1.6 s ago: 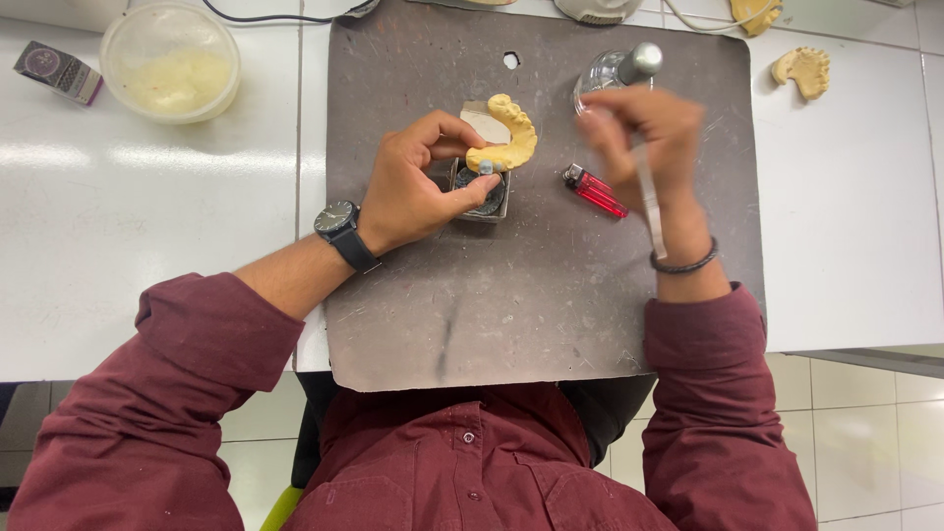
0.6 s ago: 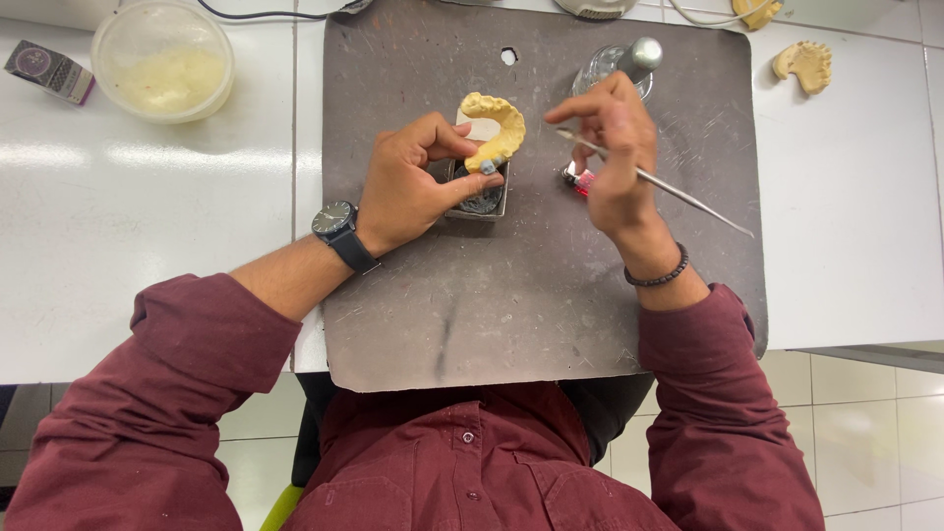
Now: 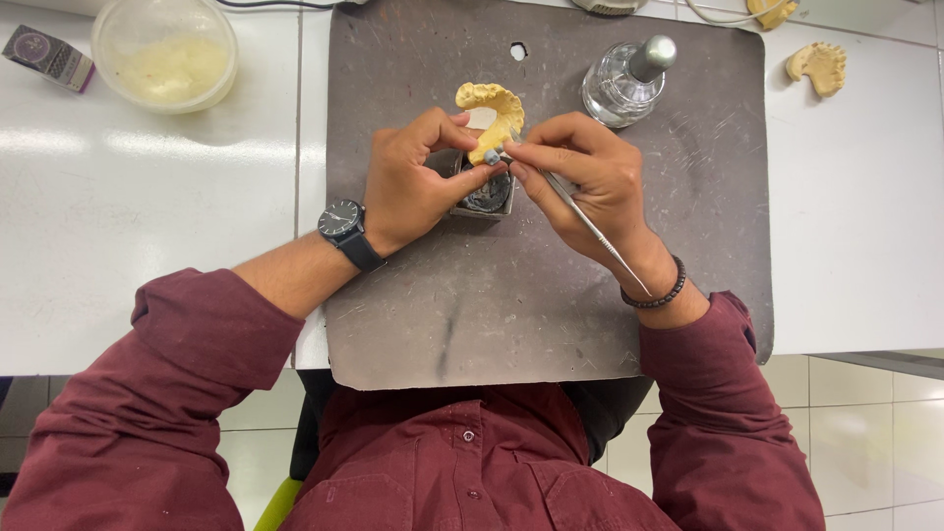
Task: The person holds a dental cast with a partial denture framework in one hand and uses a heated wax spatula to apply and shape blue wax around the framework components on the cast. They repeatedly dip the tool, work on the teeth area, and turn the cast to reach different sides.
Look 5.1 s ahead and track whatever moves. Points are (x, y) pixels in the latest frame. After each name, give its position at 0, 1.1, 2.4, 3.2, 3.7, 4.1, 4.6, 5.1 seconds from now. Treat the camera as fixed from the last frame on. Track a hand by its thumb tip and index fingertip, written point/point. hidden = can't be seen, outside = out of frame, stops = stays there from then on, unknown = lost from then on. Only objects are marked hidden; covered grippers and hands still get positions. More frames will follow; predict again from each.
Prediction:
yellow dental cast with blue wax tooth: (499, 124) (502, 121) (490, 152) (479, 182) (475, 164) stops
metal wax spatula: (577, 211) (612, 202) (556, 217) (551, 219) (552, 209) stops
left hand: (495, 170)/(468, 148) (499, 172)/(474, 151) (485, 160)/(511, 121) (469, 178)/(512, 133) (475, 159)/(483, 139) (479, 155)/(483, 136) stops
right hand: (516, 165)/(512, 144) (542, 156)/(544, 141) (499, 164)/(514, 141) (501, 176)/(500, 141) (505, 172)/(514, 148) stops

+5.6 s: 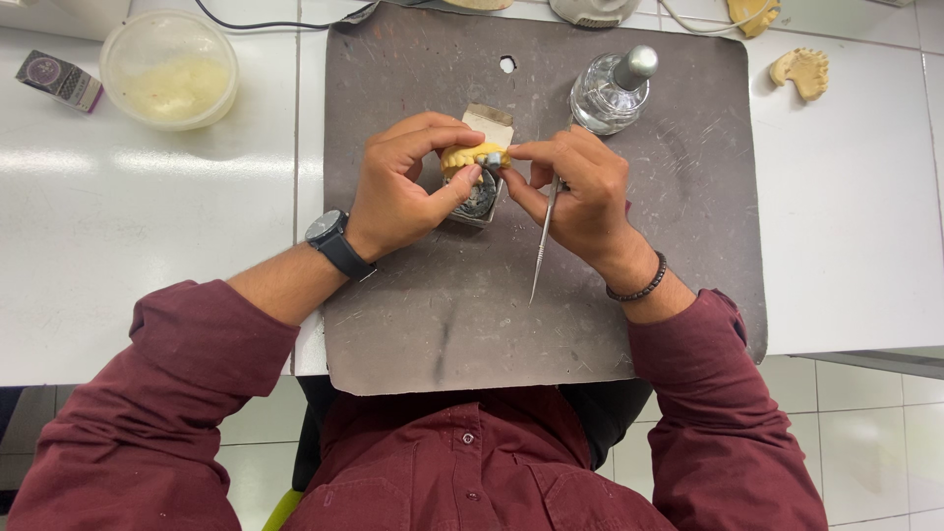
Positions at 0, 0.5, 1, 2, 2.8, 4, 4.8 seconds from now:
metal wax spatula: (550, 211) (641, 212) (601, 179) (589, 226) stops
left hand: (474, 172)/(480, 139) (476, 175)/(471, 140) (477, 174)/(482, 143) (482, 183)/(474, 153) (482, 181)/(470, 156) (501, 191)/(473, 155) (497, 191)/(471, 158)
right hand: (506, 170)/(513, 153) (591, 141)/(564, 136) (528, 155)/(527, 139) (514, 175)/(533, 181) (508, 176)/(524, 179) (507, 182)/(522, 187) (504, 183)/(516, 184)

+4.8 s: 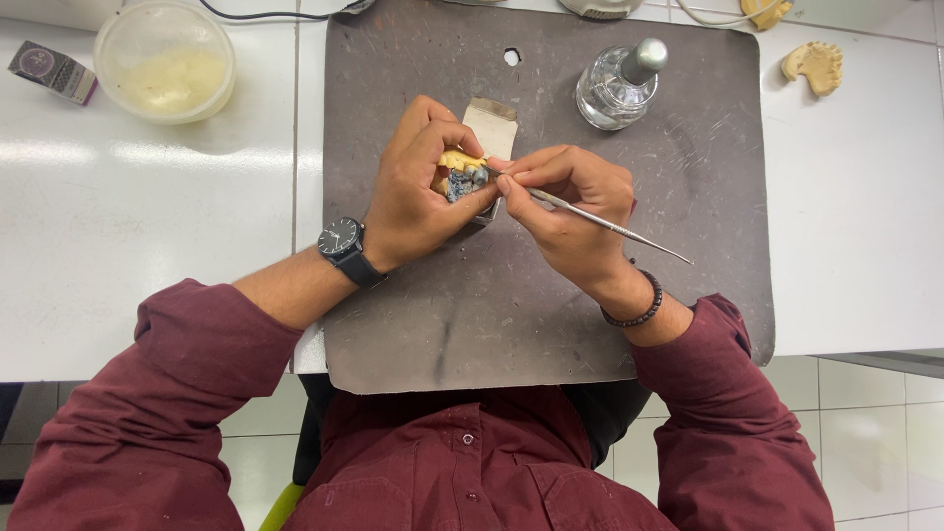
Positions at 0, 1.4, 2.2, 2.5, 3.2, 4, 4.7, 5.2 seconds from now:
metal wax spatula: (590, 217) (583, 216) (579, 218) (580, 221) (598, 210) (591, 220) (616, 188) (624, 189)
right hand: (507, 179)/(519, 180) (500, 184)/(515, 189) (499, 183)/(516, 190) (497, 182)/(517, 191) (520, 168)/(535, 171) (506, 182)/(521, 190) (540, 147)/(556, 150) (544, 144)/(561, 149)

